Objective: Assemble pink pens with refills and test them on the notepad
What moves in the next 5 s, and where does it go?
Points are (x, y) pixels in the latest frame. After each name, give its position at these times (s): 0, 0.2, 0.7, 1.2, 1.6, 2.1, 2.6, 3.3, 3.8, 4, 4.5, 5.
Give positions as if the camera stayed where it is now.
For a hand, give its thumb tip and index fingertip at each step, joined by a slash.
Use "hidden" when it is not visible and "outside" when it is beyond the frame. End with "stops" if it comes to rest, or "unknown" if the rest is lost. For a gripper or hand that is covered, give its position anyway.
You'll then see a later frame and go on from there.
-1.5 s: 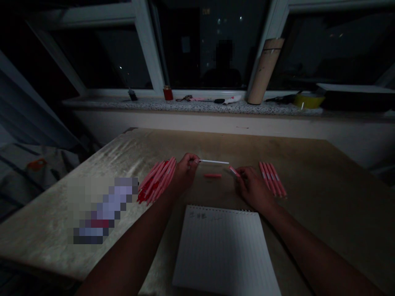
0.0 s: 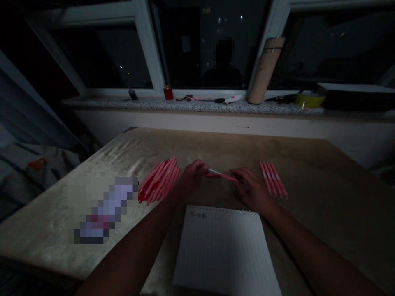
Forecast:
white pen refill: (219, 173) (221, 175) (222, 180) (223, 181) (224, 182) (224, 182) (224, 181) (224, 182) (223, 183) (224, 182) (225, 180) (226, 179)
left hand: (207, 166)/(207, 172) (212, 170)/(210, 177) (217, 175)/(215, 182) (209, 181)/(208, 182) (211, 179)/(209, 181) (212, 179)/(211, 181) (211, 179)/(210, 181) (213, 180)/(211, 181) (216, 182)/(220, 179) (215, 179)/(219, 178) (208, 176)/(206, 176) (205, 175)/(205, 176)
right hand: (236, 183)/(230, 174) (237, 185)/(228, 176) (231, 184)/(227, 184) (232, 184)/(229, 185) (232, 185)/(229, 185) (232, 185)/(229, 185) (233, 185)/(230, 185) (232, 185)/(229, 186) (231, 187)/(228, 186) (232, 186)/(228, 185) (233, 183)/(230, 183) (235, 183)/(232, 182)

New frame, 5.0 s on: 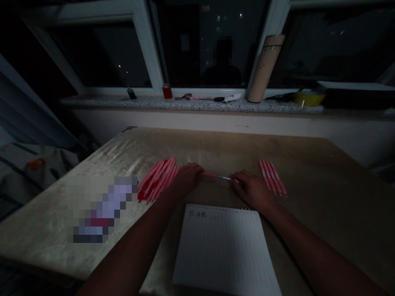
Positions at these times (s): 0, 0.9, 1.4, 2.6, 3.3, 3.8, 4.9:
left hand: (204, 174)/(204, 175) (206, 176)/(206, 176) (206, 174)/(207, 174) (201, 173)/(204, 171) (207, 177)/(211, 171) (210, 175)/(214, 171) (215, 180)/(216, 180)

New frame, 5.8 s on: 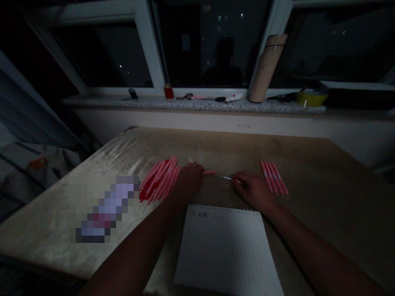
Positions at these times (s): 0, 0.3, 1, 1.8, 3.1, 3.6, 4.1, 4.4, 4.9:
pink pen tip section: (208, 173) (209, 175) (212, 174) (215, 177) (221, 180) stops
left hand: (203, 173)/(203, 174) (203, 173)/(204, 174) (205, 175)/(206, 175) (209, 177)/(210, 177) (216, 180)/(217, 181) (215, 181)/(215, 182) (214, 182)/(214, 181) (215, 184)/(216, 179) (216, 184)/(213, 182)

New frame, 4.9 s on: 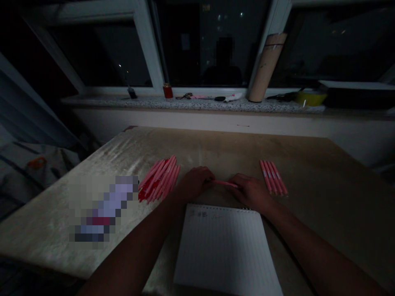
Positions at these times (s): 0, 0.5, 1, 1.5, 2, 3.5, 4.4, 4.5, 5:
right hand: (230, 187)/(228, 187) (229, 187)/(227, 187) (230, 187)/(228, 187) (230, 187)/(227, 186) (230, 187)/(227, 186) (229, 186)/(226, 186) (230, 186)/(229, 186) (230, 186)/(228, 185) (236, 177)/(235, 174)

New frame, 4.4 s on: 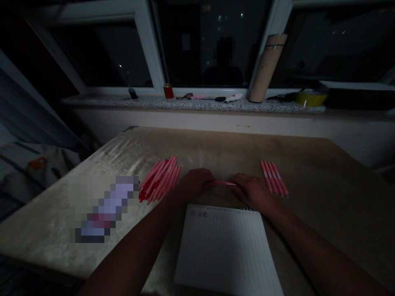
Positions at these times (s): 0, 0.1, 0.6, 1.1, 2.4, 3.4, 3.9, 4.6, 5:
pink pen barrel: (232, 184) (233, 183) (235, 181) (238, 175) (257, 188) (257, 190) (257, 191) (241, 193) (240, 196)
pink pen tip section: (218, 183) (218, 183) (220, 182) (221, 182) (251, 202) (249, 201) (250, 203) (218, 200) (219, 200)
lined spiral notepad: (225, 247) (225, 247) (225, 247) (225, 247) (226, 243) (228, 232) stops
left hand: (216, 184)/(213, 184) (216, 184)/(213, 184) (216, 185)/(215, 185) (218, 187)/(216, 187) (219, 205)/(218, 205) (219, 197)/(224, 198) (214, 197)/(214, 196) (210, 199)/(210, 198) (211, 200)/(210, 199)
right hand: (230, 186)/(229, 186) (231, 186)/(229, 185) (236, 177)/(235, 175) (247, 167)/(244, 167) (265, 166)/(270, 178) (270, 167)/(272, 178) (260, 165)/(264, 173) (223, 192)/(226, 198) (218, 197)/(229, 201)

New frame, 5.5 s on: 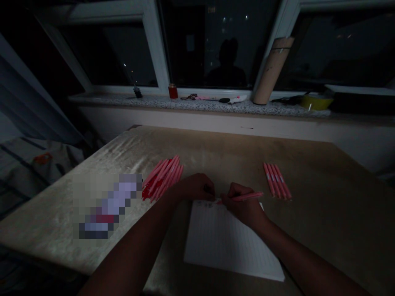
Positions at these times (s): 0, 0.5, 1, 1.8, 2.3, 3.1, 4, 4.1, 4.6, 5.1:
pink pen barrel: (245, 197) (244, 197) (243, 197) (244, 196) (242, 198) (241, 197) (241, 196) (242, 195) (256, 187) (258, 185)
pink pen tip section: (223, 201) (223, 201) (222, 201) (223, 200) (222, 201) (222, 201) (222, 201) (222, 201) (229, 192) (232, 186)
left hand: (214, 200)/(212, 199) (214, 200)/(212, 199) (213, 200)/(212, 199) (213, 200)/(212, 199) (214, 200)/(213, 199) (214, 200)/(213, 199) (213, 200)/(212, 198) (213, 200)/(212, 198) (218, 196)/(219, 194) (227, 187)/(221, 193)
right hand: (222, 197)/(233, 202) (222, 197)/(233, 203) (222, 198)/(231, 203) (222, 196)/(232, 202) (220, 197)/(229, 203) (221, 196)/(230, 203) (221, 198)/(230, 203) (221, 198)/(231, 203) (230, 184)/(240, 192) (240, 179)/(237, 184)

